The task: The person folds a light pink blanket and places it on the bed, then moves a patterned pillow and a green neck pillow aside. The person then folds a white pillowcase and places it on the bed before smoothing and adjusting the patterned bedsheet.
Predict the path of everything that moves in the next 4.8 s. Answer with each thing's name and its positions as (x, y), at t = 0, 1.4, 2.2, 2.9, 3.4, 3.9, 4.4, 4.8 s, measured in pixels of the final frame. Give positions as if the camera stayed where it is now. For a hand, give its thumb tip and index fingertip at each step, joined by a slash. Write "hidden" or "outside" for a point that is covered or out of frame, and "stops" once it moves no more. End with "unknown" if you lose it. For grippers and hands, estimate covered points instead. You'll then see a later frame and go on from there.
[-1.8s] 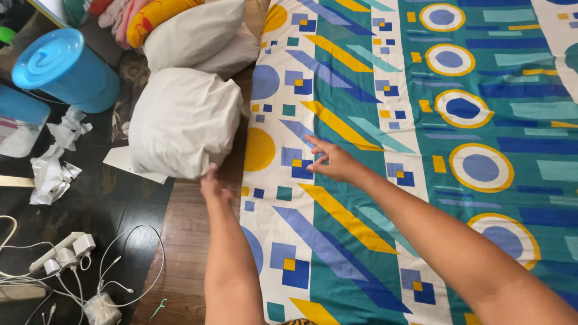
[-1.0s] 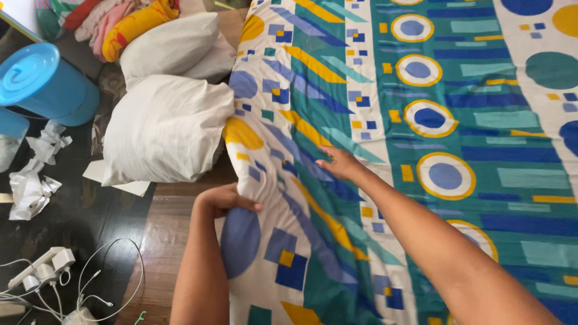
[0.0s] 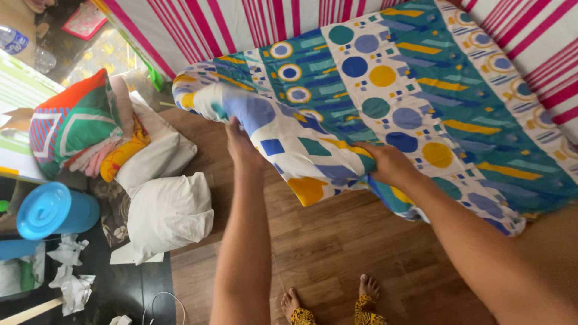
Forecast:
thin mattress with patterned bedsheet: (370, 117) (437, 47) (378, 24) (450, 0) outside outside outside outside
left hand: (237, 123)/(251, 114) (261, 13)/(260, 4) (288, 84)/(284, 88) (336, 38)/(338, 32) outside outside outside (341, 34)/(327, 25)
right hand: (368, 175)/(351, 143) (528, 113)/(539, 85) outside (504, 35)/outside outside outside outside outside

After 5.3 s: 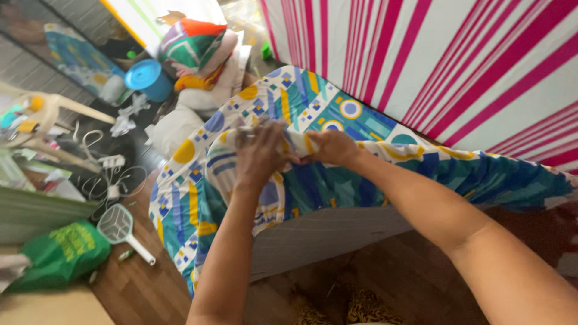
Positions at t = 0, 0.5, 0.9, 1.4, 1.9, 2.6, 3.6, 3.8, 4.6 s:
thin mattress with patterned bedsheet: (312, 176) (316, 211) (327, 252) (378, 268) (413, 250) (365, 248) (327, 201) (374, 234) (399, 259)
left hand: (295, 158)/(278, 126) (241, 265)/(209, 261) outside/(255, 316) outside outside outside outside outside outside
right hand: (304, 162)/(308, 137) (368, 210)/(354, 183) (375, 243)/(365, 231) (428, 283)/(407, 257) (501, 166)/(491, 152) (498, 228)/(484, 224) (478, 200)/(474, 198) (517, 200)/(507, 197) (521, 190)/(508, 181)

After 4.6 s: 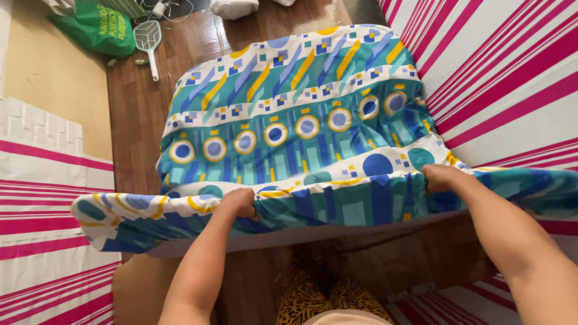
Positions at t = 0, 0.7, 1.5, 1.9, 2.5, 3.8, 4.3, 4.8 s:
thin mattress with patterned bedsheet: (298, 167) (301, 62) (294, 151) (301, 179) (296, 114) (295, 160) (298, 163) (296, 159)
left hand: (252, 220)/(246, 206) (104, 9)/(103, 12) (228, 227)/(221, 215) (240, 240)/(232, 228) (207, 107)/(204, 116) (228, 227)/(230, 221) (244, 231)/(245, 204) (252, 232)/(248, 226)
right hand: (426, 193)/(426, 183) outside (405, 188)/(401, 179) (408, 206)/(405, 194) (418, 83)/(420, 84) (403, 182)/(397, 175) (404, 194)/(398, 180) (412, 208)/(408, 200)

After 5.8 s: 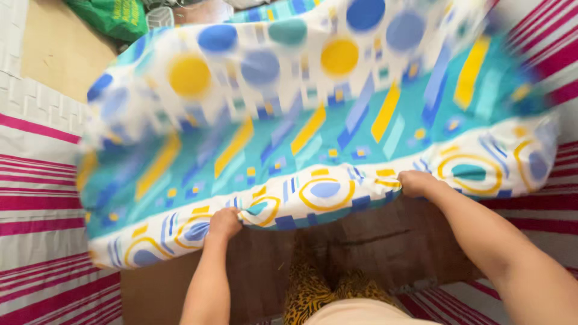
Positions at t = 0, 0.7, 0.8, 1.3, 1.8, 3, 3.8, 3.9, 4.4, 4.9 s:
thin mattress with patterned bedsheet: (294, 90) (298, 145) (299, 145) (300, 130) (271, 69) (312, 157) (309, 149) (311, 152) (319, 159) (299, 155)
left hand: (239, 215)/(238, 213) (244, 239)/(251, 223) (244, 239)/(251, 221) (234, 166)/(230, 168) (160, 93)/(151, 85) (282, 256)/(276, 228) (307, 213)/(306, 204) (329, 261)/(307, 238) (346, 178)/(358, 160) (271, 213)/(283, 196)
right hand: (405, 187)/(403, 184) (409, 225)/(408, 216) (409, 228)/(408, 218) (413, 141)/(414, 143) (451, 45)/(451, 41) (387, 209)/(383, 205) (483, 139)/(485, 129) (473, 148)/(471, 141) (394, 171)/(389, 155) (410, 86)/(409, 67)

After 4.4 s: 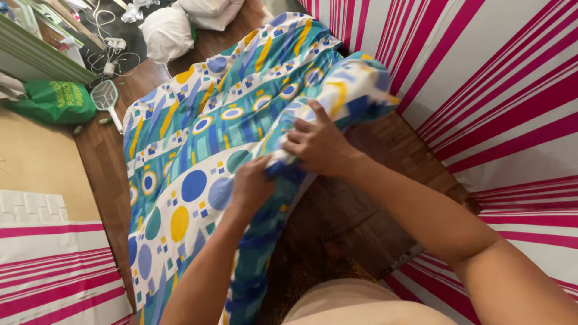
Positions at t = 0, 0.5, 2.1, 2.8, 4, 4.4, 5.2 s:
thin mattress with patterned bedsheet: (235, 167) (224, 170) (199, 123) (167, 145) (116, 155) (114, 183) (133, 184)
left hand: (270, 174)/(275, 155) (209, 227)/(213, 209) (106, 215)/(92, 216) (57, 277)/(42, 286) outside outside/(16, 316) outside
right hand: (297, 154)/(289, 143) (306, 79)/(300, 63) (243, 50)/(247, 50) unknown

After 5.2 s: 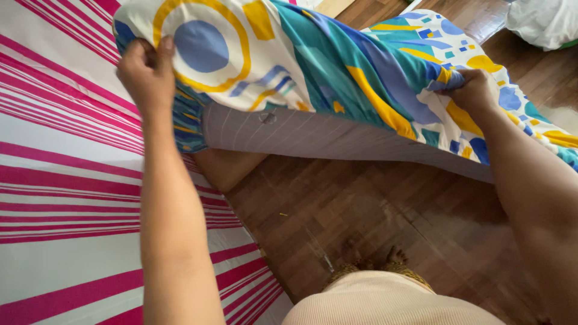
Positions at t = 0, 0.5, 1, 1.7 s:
thin mattress with patterned bedsheet: (334, 99) (357, 108) (384, 116) (436, 75)
left hand: (161, 40)/(153, 47) (230, 17)/(226, 12) (379, 96)/(375, 82) (278, 43)/(258, 34)
right hand: (437, 94)/(449, 80) (422, 114)/(432, 102) (404, 111)/(414, 96) outside

